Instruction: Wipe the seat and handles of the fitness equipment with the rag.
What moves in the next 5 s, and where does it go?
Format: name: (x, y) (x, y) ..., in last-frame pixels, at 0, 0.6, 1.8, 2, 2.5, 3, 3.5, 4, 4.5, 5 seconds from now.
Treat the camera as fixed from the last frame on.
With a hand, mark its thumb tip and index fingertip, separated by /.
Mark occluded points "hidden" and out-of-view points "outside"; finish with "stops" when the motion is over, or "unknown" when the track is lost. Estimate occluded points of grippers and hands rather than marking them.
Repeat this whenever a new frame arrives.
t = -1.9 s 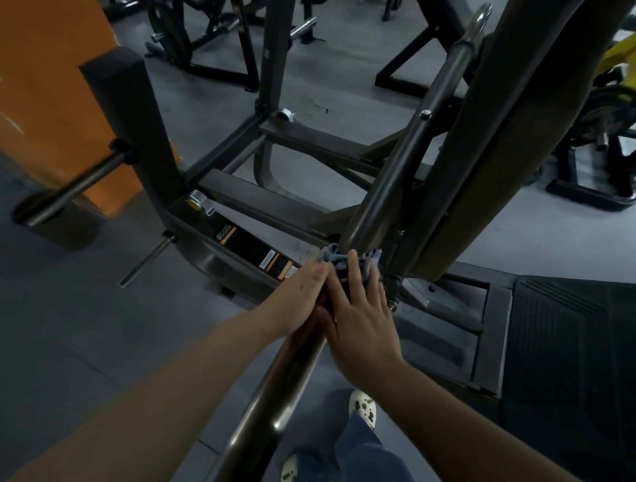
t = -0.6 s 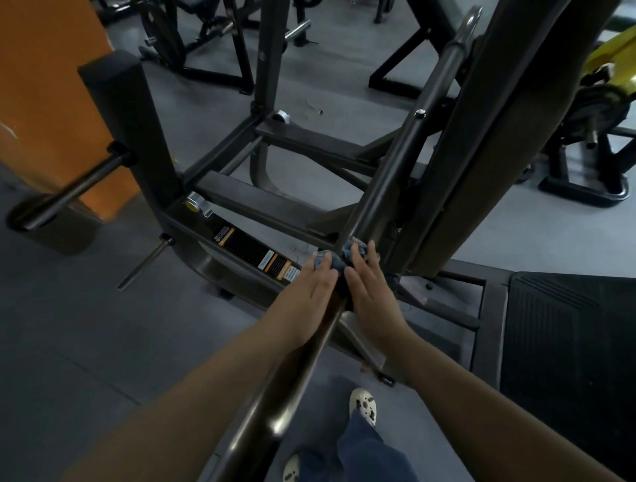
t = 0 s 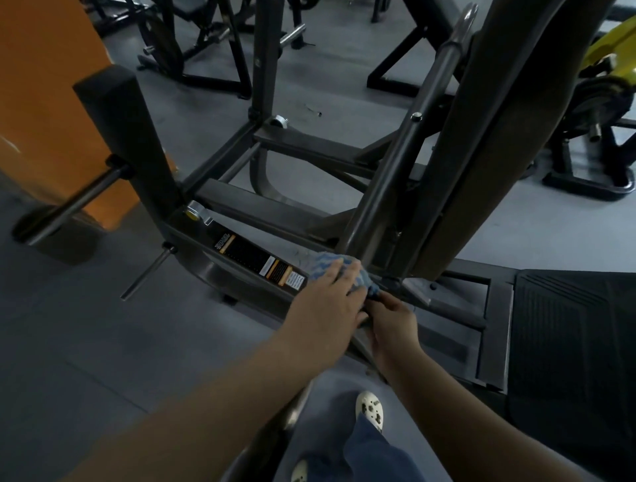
blue patterned rag: (340, 270) (347, 266) (328, 292) (324, 301) (323, 324) (350, 258) (371, 232) (374, 222) (351, 259) (331, 296)
left hand: (363, 304)/(365, 272) (330, 252)/(340, 257) (326, 324)/(357, 292) (335, 354)/(373, 325) (339, 336)/(319, 295) (345, 279)/(335, 232) (371, 224)/(358, 222) (382, 216)/(361, 199) (337, 258)/(330, 252) (334, 290)/(332, 299)
right hand: (362, 305)/(356, 291) (334, 296)/(339, 260) (353, 318)/(354, 273) (364, 323)/(362, 296) (326, 342)/(317, 328) (385, 278)/(395, 260) (373, 237)/(363, 238) (377, 220)/(365, 226) (356, 268)/(351, 284) (336, 298)/(327, 300)

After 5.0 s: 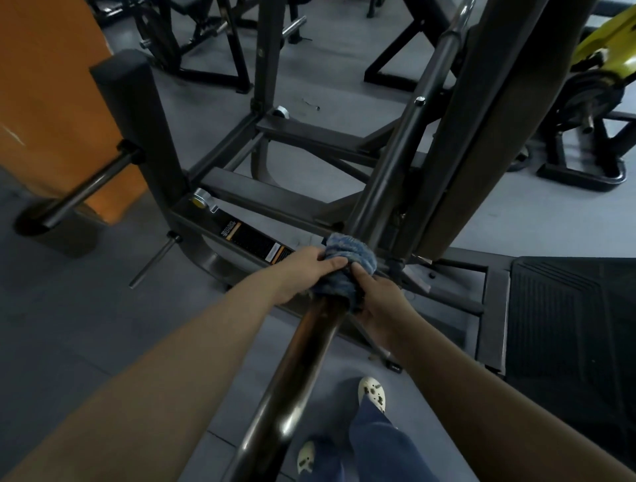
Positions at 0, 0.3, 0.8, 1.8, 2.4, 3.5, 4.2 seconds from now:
blue patterned rag: (345, 265) (335, 293) (339, 281) (325, 309) (252, 470) outside outside
left hand: (348, 258)/(345, 268) (327, 289)/(332, 302) (340, 263)/(341, 273) (324, 309)/(323, 319) outside outside outside
right hand: (350, 266)/(340, 270) (332, 297)/(327, 306) (346, 270)/(334, 280) (328, 298)/(322, 301) (256, 458)/(262, 448) outside outside

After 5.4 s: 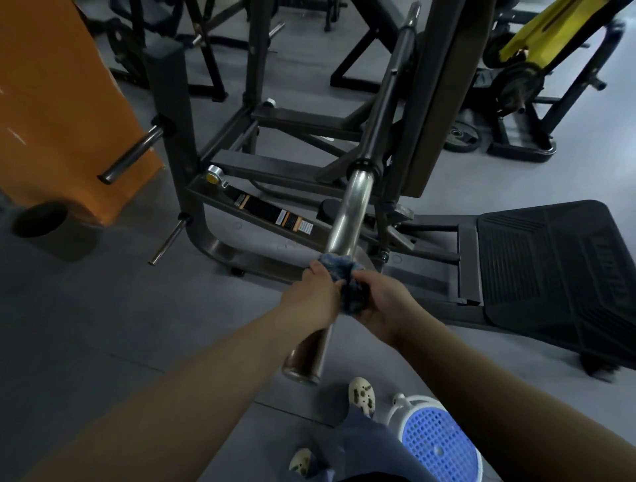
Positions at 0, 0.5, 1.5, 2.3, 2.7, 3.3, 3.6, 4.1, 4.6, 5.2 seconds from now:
blue patterned rag: (344, 279) (366, 208) (391, 141) (478, 4) outside outside outside outside outside outside
left hand: (341, 279)/(317, 267) (366, 204)/(345, 197) (387, 138)/(379, 136) (465, 7)/outside outside outside outside outside outside outside
right hand: (350, 273)/(340, 272) (374, 200)/(367, 199) (388, 155)/(378, 154) (491, 13)/(488, 5) outside outside outside outside outside outside

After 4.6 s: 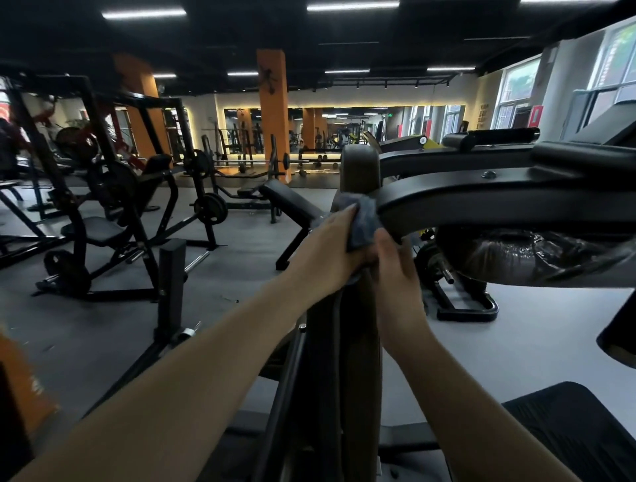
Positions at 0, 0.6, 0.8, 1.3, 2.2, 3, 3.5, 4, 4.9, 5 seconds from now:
blue patterned rag: (356, 224) (326, 291) (325, 340) (325, 293) (357, 240) (330, 340) (328, 360) (334, 423) (335, 449) (337, 463)
left hand: (375, 238)/(361, 202) (330, 292)/(323, 269) (315, 338)/(329, 315) (327, 303)/(335, 279) (376, 193)/(378, 192) (312, 313)/(322, 324) (305, 333)/(321, 334) (330, 404)/(324, 378) (333, 448)/(308, 427) (337, 460)/(316, 435)
right hand: (372, 234)/(376, 213) (313, 308)/(326, 278) (305, 362)/(332, 306) (306, 314)/(350, 268) (334, 257)/(364, 230) (315, 378)/(342, 328) (327, 411)/(337, 366) (344, 475)/(341, 432) outside/(344, 458) outside/(347, 476)

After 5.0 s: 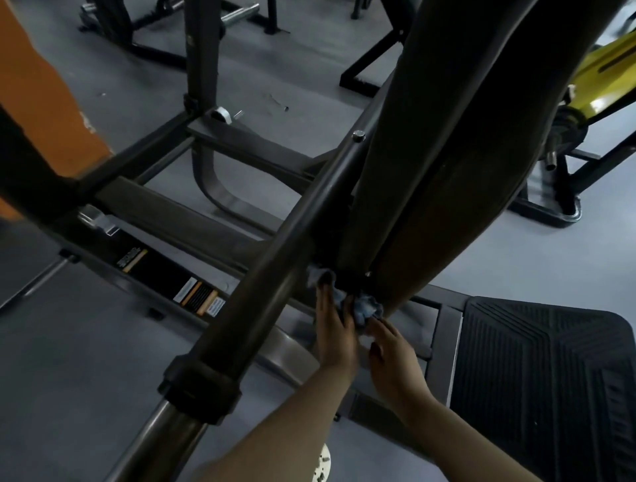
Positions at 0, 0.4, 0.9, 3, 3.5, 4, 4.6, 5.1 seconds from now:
blue patterned rag: (348, 298) (343, 297) (336, 308) outside outside outside hidden hidden
left hand: (350, 296)/(334, 264) (345, 311)/(348, 291) (330, 316)/(329, 305) unknown
right hand: (368, 343)/(354, 312) (350, 331)/(345, 308) (335, 332)/(333, 326) outside outside unknown

